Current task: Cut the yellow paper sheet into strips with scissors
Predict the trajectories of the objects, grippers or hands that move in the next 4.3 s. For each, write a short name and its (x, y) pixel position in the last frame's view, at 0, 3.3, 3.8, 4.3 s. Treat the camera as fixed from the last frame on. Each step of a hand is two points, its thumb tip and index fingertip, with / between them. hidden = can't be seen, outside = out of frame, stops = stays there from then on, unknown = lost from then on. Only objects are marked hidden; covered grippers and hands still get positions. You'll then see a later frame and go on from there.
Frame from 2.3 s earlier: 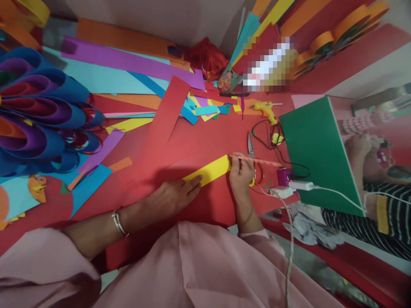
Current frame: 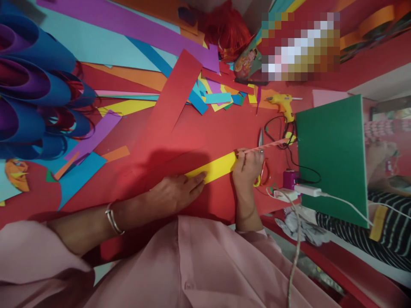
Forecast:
pink striped pencil: (263, 146) (259, 161) (249, 176) (231, 182)
left hand: (184, 187)/(203, 183) (163, 204)/(170, 198) (167, 208)/(172, 202) (159, 210)/(171, 206)
right hand: (243, 153)/(237, 156) (231, 163)/(225, 163) (216, 173)/(210, 173) (206, 175)/(202, 176)

